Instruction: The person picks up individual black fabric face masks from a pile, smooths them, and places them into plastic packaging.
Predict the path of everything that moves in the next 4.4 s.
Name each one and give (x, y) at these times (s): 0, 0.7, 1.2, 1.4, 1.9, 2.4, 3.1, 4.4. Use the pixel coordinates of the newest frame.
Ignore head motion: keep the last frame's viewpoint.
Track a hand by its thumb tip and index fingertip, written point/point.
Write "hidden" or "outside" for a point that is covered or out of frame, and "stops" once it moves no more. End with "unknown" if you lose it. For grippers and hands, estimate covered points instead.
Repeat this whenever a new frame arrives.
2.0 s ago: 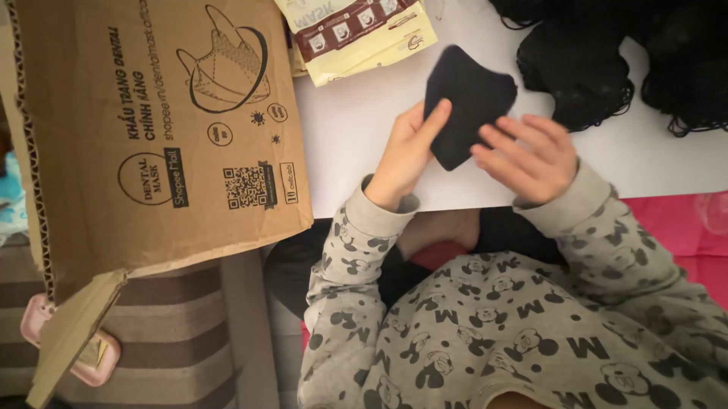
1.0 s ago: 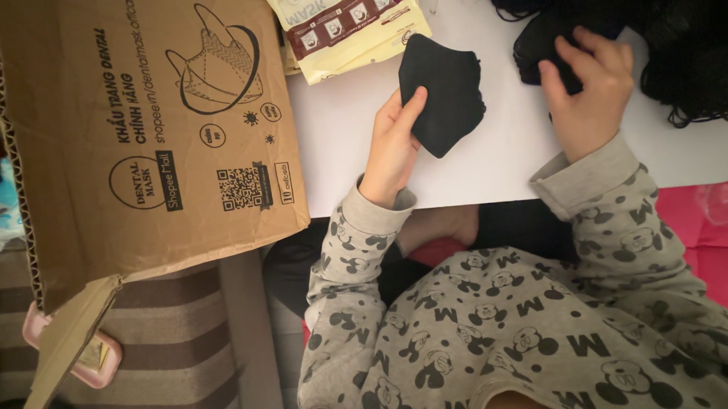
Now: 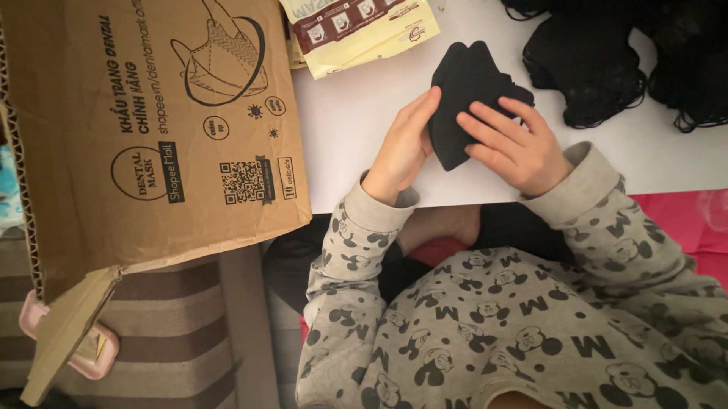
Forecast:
stack of black face masks: (455, 100) (471, 112) (463, 97) (479, 104) (476, 103) (461, 96) (473, 110) (478, 107)
black face mask: (582, 62) (582, 62) (572, 51) (572, 50) (574, 55) (491, 106) (482, 107) hidden
left hand: (438, 86)/(464, 84) (451, 103)/(469, 94) (436, 92)/(451, 78) (450, 99)/(467, 84) (447, 96)/(462, 79) (452, 97)/(469, 86) (441, 97)/(468, 89) (447, 100)/(464, 85)
right hand: (466, 148)/(466, 144) (469, 161)/(470, 152) (555, 64)/(578, 33) (571, 56)/(570, 46) (570, 53)/(576, 56) (489, 158)/(485, 153) (480, 141)/(488, 151) (559, 64)/(562, 50)

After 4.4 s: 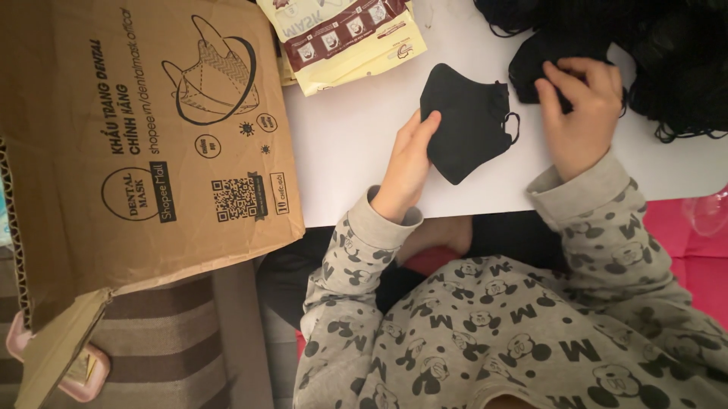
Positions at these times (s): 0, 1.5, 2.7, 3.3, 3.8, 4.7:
black face mask: (554, 66) (478, 118) hidden hidden hidden hidden
black face mask: hidden (562, 71) (562, 71) (557, 67) (559, 66) (475, 115)
right hand: (544, 77)/(546, 63) (476, 164)/(488, 160) (546, 80)/(561, 61) (545, 79)/(543, 63) (551, 86)/(550, 85) (479, 146)/(451, 138)

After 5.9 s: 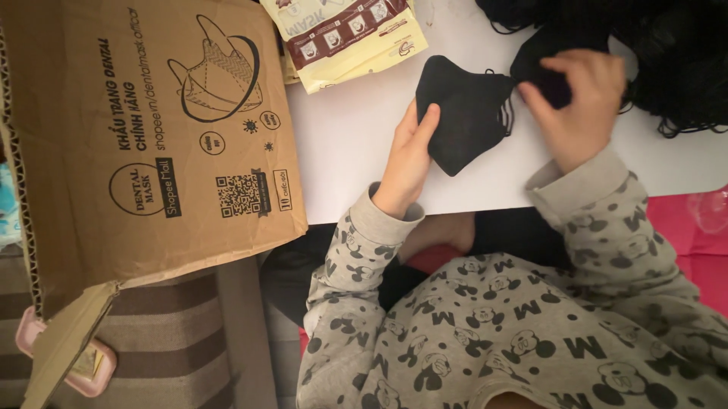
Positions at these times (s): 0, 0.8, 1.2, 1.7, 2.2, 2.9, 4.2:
stack of black face masks: (463, 112) (464, 113) (463, 113) (444, 108) (460, 116) (463, 115) (456, 111)
black face mask: (554, 62) (553, 63) (554, 62) (481, 113) (474, 111) hidden hidden
right hand: (527, 77)/(548, 62) (554, 68)/(547, 64) (545, 68)/(552, 73) (471, 163)/(469, 160) (461, 156)/(463, 156) (450, 187)/(474, 138) (548, 74)/(542, 70)

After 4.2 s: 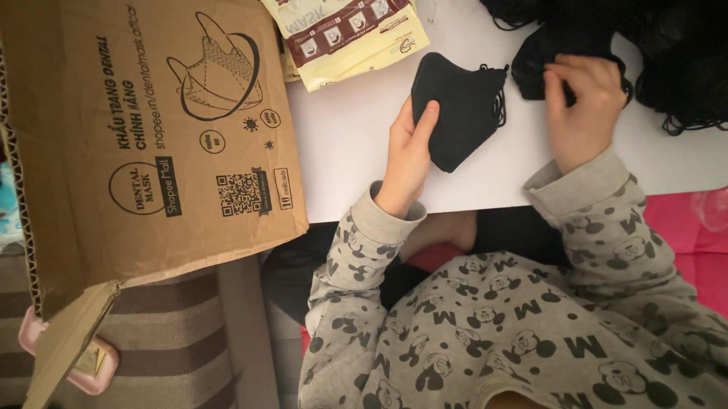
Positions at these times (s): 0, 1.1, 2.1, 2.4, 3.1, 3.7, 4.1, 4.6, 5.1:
stack of black face masks: (458, 109) (462, 116) (469, 119) (472, 121) (462, 111) stops
black face mask: (557, 62) (471, 112) hidden hidden hidden hidden hidden hidden hidden
black face mask: hidden (573, 71) (573, 71) (573, 71) (560, 61) (521, 105) (470, 112) (471, 110) hidden
left hand: (433, 104)/(437, 78) (429, 100)/(444, 82) (456, 116)/(462, 91) (457, 117)/(460, 91) (439, 106)/(442, 80) (439, 106)/(441, 80) (431, 104)/(439, 80) (440, 105)/(447, 81) (451, 111)/(450, 85)
right hand: (551, 71)/(545, 67) (462, 158)/(463, 158) (453, 177)/(495, 103) (453, 174)/(503, 96) (545, 75)/(546, 67) (529, 144)/(516, 146) (471, 151)/(463, 152) (478, 151)/(470, 151) (466, 162)/(468, 124)

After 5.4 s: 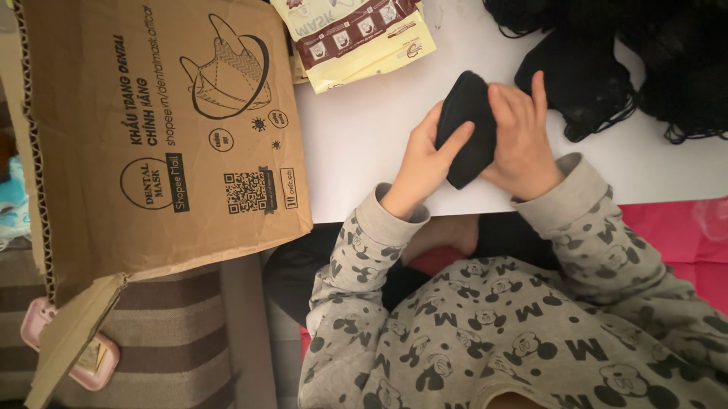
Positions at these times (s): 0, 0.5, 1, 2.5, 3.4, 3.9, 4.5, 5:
stack of black face masks: (469, 127) (460, 113) (464, 115) (462, 122) (470, 126) (468, 125) (464, 113) (462, 113)
black face mask: (577, 77) (577, 77) (566, 66) (475, 117) (471, 121) hidden hidden hidden
left hand: (468, 123)/(468, 97) (445, 109)/(439, 87) (447, 108)/(444, 84) (427, 103)/(443, 83) (451, 110)/(463, 93) (459, 118)/(465, 97) (442, 108)/(442, 85) (441, 108)/(442, 85)
right hand: (452, 148)/(492, 89) (524, 121)/(545, 65) (555, 77)/(552, 75) (513, 145)/(509, 142) (483, 105)/(487, 94) (469, 180)/(484, 78) (550, 104)/(567, 74) (551, 100)/(570, 94)

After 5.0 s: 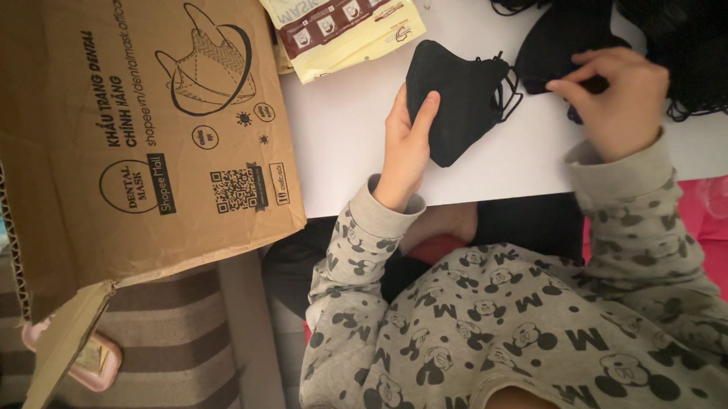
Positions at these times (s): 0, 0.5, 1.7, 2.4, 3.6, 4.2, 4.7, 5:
black face mask: (563, 51) (565, 52) (574, 103) (464, 108) hidden hidden hidden hidden
left hand: (434, 95)/(434, 69) (433, 94)/(433, 69) (434, 95)/(435, 68) (455, 102)/(451, 74) (438, 100)/(432, 70) (437, 100)/(428, 70) stops
right hand: (549, 80)/(568, 74) (573, 58)/(581, 62) (625, 58)/(627, 59) (506, 67)/(482, 63) (525, 116)/(558, 31) (573, 73)/(564, 60) (588, 64)/(589, 60) (614, 48)/(614, 48)

